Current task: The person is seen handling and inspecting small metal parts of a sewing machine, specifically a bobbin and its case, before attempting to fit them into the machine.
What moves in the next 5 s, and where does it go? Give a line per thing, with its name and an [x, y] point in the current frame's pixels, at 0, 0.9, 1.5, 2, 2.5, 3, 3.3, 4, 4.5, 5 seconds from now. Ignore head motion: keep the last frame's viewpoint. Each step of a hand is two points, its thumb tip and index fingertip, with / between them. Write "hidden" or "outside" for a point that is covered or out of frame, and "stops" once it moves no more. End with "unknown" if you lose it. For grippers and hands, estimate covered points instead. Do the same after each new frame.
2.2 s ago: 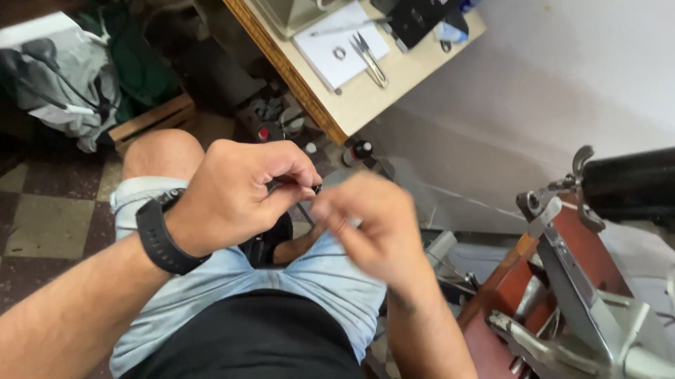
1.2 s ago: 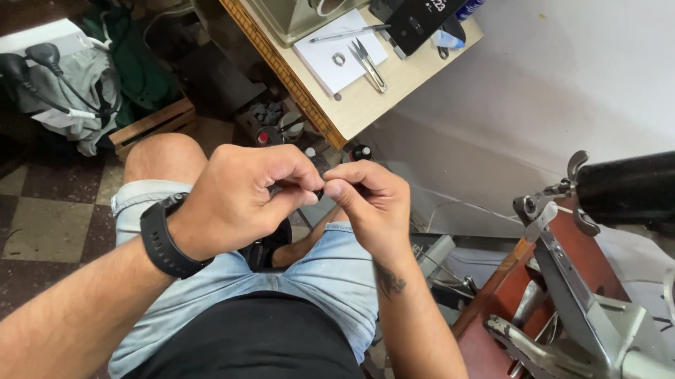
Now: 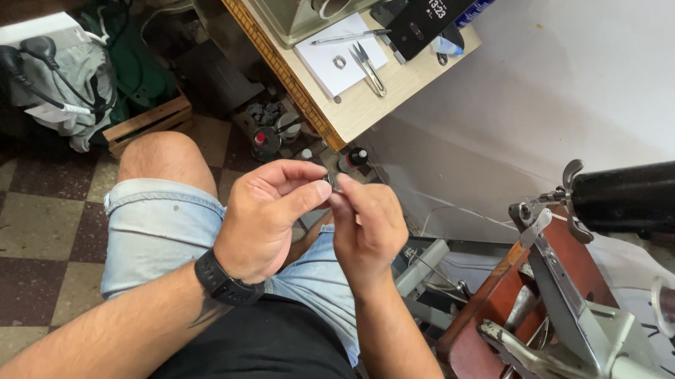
small metal bobbin with black thread: [331, 183] [322, 194] [316, 181] [314, 182] [307, 174] [311, 187] [309, 182] [314, 189] hidden hidden
left hand: [325, 189]/[322, 172] [312, 193]/[323, 184] [302, 180]/[315, 170] [309, 186]/[313, 174] [300, 178]/[305, 169] [306, 188]/[311, 180] [302, 185]/[307, 175] [306, 191]/[317, 185] [319, 195]/[323, 185] [306, 183]/[310, 182]
right hand: [337, 190]/[343, 180] [328, 165]/[323, 170] [306, 210]/[305, 216] [318, 161]/[316, 167] [308, 203]/[306, 212] [308, 186]/[307, 196] [303, 204]/[304, 211] [319, 168]/[317, 173] [330, 174]/[328, 167] [370, 77]/[386, 49]

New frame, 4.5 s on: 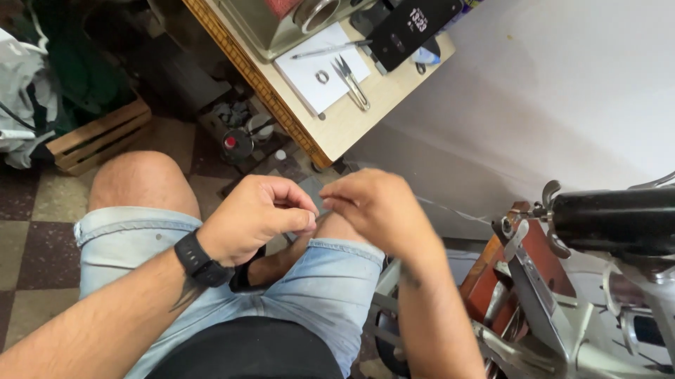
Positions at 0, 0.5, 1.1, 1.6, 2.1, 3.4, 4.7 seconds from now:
small metal bobbin with black thread: hidden hidden hidden hidden [277, 211] [280, 212] [289, 189]
silver thread snips: [351, 85] [361, 74] [344, 234] [338, 224] [340, 218] [288, 219] [352, 103]
left hand: [313, 222]/[315, 210] [297, 208]/[301, 206] [290, 217]/[295, 214] [290, 218]/[294, 215] [275, 211]/[276, 203] [276, 213]/[276, 202] [284, 185]/[283, 179]
right hand: [325, 201]/[321, 194] [353, 90]/[369, 62] [348, 239]/[336, 236] [348, 227]/[328, 227] [351, 216]/[327, 219] [296, 222]/[279, 225] [276, 199]/[297, 176]

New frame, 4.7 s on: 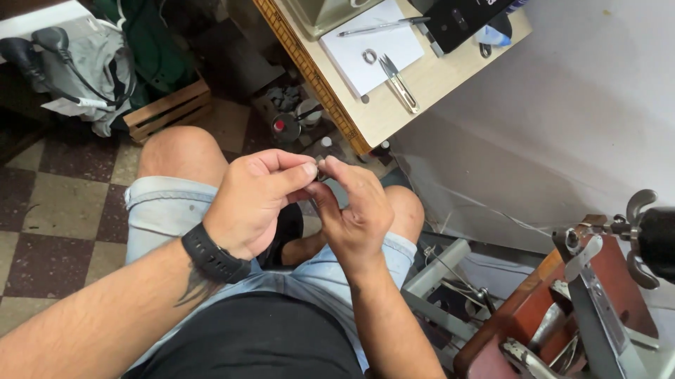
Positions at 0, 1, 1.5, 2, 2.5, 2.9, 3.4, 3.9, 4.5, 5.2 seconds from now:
small metal bobbin with black thread: [321, 172] [405, 170] [429, 151] [401, 162] [369, 167] [336, 174] [323, 180] [322, 185] [313, 181] [317, 188]
ring-shaped metal bobbin case: [369, 56] [367, 93] [365, 115] [320, 179] [310, 184] [310, 185] [305, 186] [310, 191] [307, 185] [314, 192]
left hand: [316, 167]/[317, 161] [369, 69]/[359, 57] [358, 117]/[364, 108] [325, 190]/[332, 161] [318, 188]/[328, 164] [318, 184]/[326, 163] [314, 185]/[324, 164] [311, 191]/[327, 169] [309, 178]/[316, 166] [314, 187]/[321, 171]
right hand: [305, 180]/[329, 158] [409, 176]/[403, 160] [434, 154]/[429, 137] [406, 166]/[400, 146] [374, 168]/[369, 149] [342, 176]/[347, 160] [328, 179]/[333, 168] [328, 183]/[334, 173] [342, 193]/[327, 160] [378, 194]/[371, 190]

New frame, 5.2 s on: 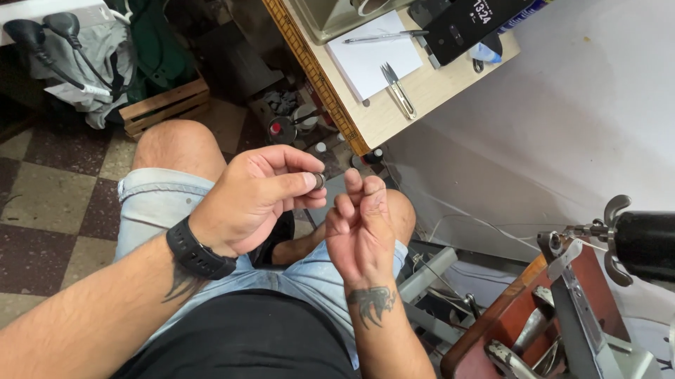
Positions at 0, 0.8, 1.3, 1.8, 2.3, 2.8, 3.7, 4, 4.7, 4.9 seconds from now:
ring-shaped metal bobbin case: [319, 181] [318, 188] [315, 181] [312, 179] [330, 197] [319, 162] [314, 174] [309, 171] [302, 163] [306, 174]
silver thread snips: [399, 92] [399, 92] [399, 92] [399, 92] [399, 92] [399, 92] [342, 172] [352, 190] [400, 95] [400, 95]
left hand: [315, 179]/[323, 165] [326, 206]/[332, 173] [313, 192]/[327, 170] [316, 182]/[323, 171] [331, 209]/[349, 210] [318, 168]/[338, 164] [311, 177]/[333, 173] [304, 175]/[326, 171] [304, 169]/[326, 153] [305, 178]/[325, 161]
right hand: [375, 191]/[369, 187] [372, 211]/[366, 210] [367, 232]/[361, 233] [388, 237]/[382, 233] [368, 189]/[362, 190] [392, 100]/[416, 71] [354, 173]/[341, 180] [357, 158]/[345, 175] [330, 166]/[326, 137] [319, 175]/[320, 141]

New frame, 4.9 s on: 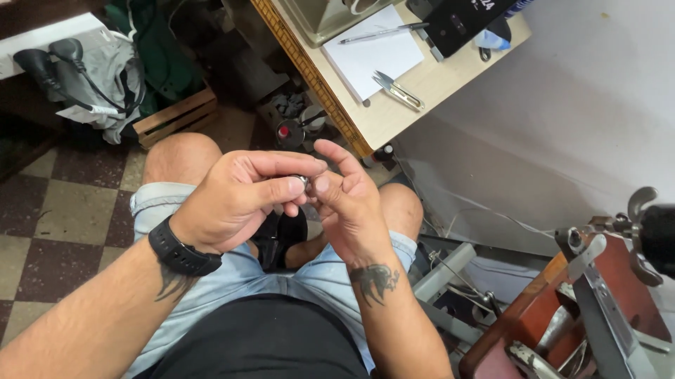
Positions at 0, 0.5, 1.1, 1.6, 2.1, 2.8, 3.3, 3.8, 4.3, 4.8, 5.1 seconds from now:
ring-shaped metal bobbin case: [304, 182] [296, 191] [298, 188] [300, 190] [301, 193] [303, 195] [304, 194] [302, 194] [303, 200] [308, 205] [300, 189]
left hand: [302, 187]/[323, 167] [287, 193]/[310, 177] [290, 188]/[298, 176] [291, 189]/[299, 177] [292, 190]/[302, 179] [296, 193]/[304, 184] [296, 190]/[304, 181] [296, 195]/[300, 187] [297, 197]/[302, 191] [302, 200]/[312, 194] [291, 185]/[302, 176]
right hand: [317, 182]/[319, 147] [334, 205]/[337, 190] [315, 214]/[332, 175] [311, 214]/[324, 179] [309, 213]/[321, 178] [311, 215]/[322, 193] [308, 213]/[318, 196] [303, 208]/[304, 183] [346, 188]/[342, 184] [342, 147]/[336, 152] [358, 190]/[356, 188]

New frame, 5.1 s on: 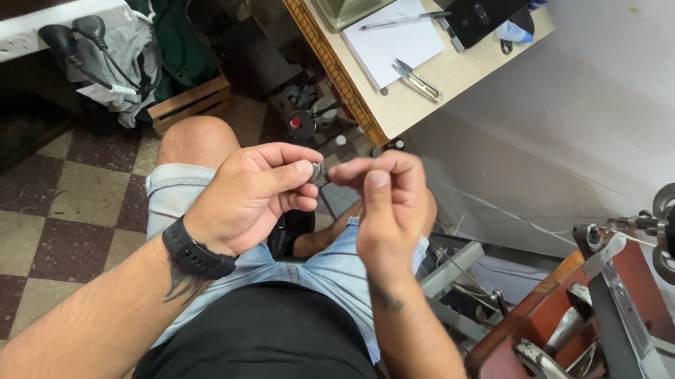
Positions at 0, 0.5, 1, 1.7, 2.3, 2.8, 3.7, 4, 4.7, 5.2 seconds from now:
ring-shaped metal bobbin case: [317, 172] [321, 174] [323, 179] [324, 183] [323, 178] [324, 178] [321, 172] [322, 170] [333, 183] [338, 196]
left hand: [309, 167]/[319, 159] [315, 167]/[327, 161] [317, 174]/[326, 168] [317, 176]/[327, 169] [317, 175]/[324, 165] [318, 173]/[323, 166] [331, 186]/[326, 163] [329, 180]/[331, 163] [327, 186]/[339, 172] [332, 198]/[343, 190]
right hand: [378, 172]/[376, 171] [378, 181]/[374, 175] [377, 167]/[373, 164] [382, 117]/[379, 114] [391, 140]/[387, 134] [405, 139]/[400, 132] [398, 153]/[397, 150] [406, 152]/[404, 149] [409, 97]/[404, 100] [399, 101]/[392, 112]

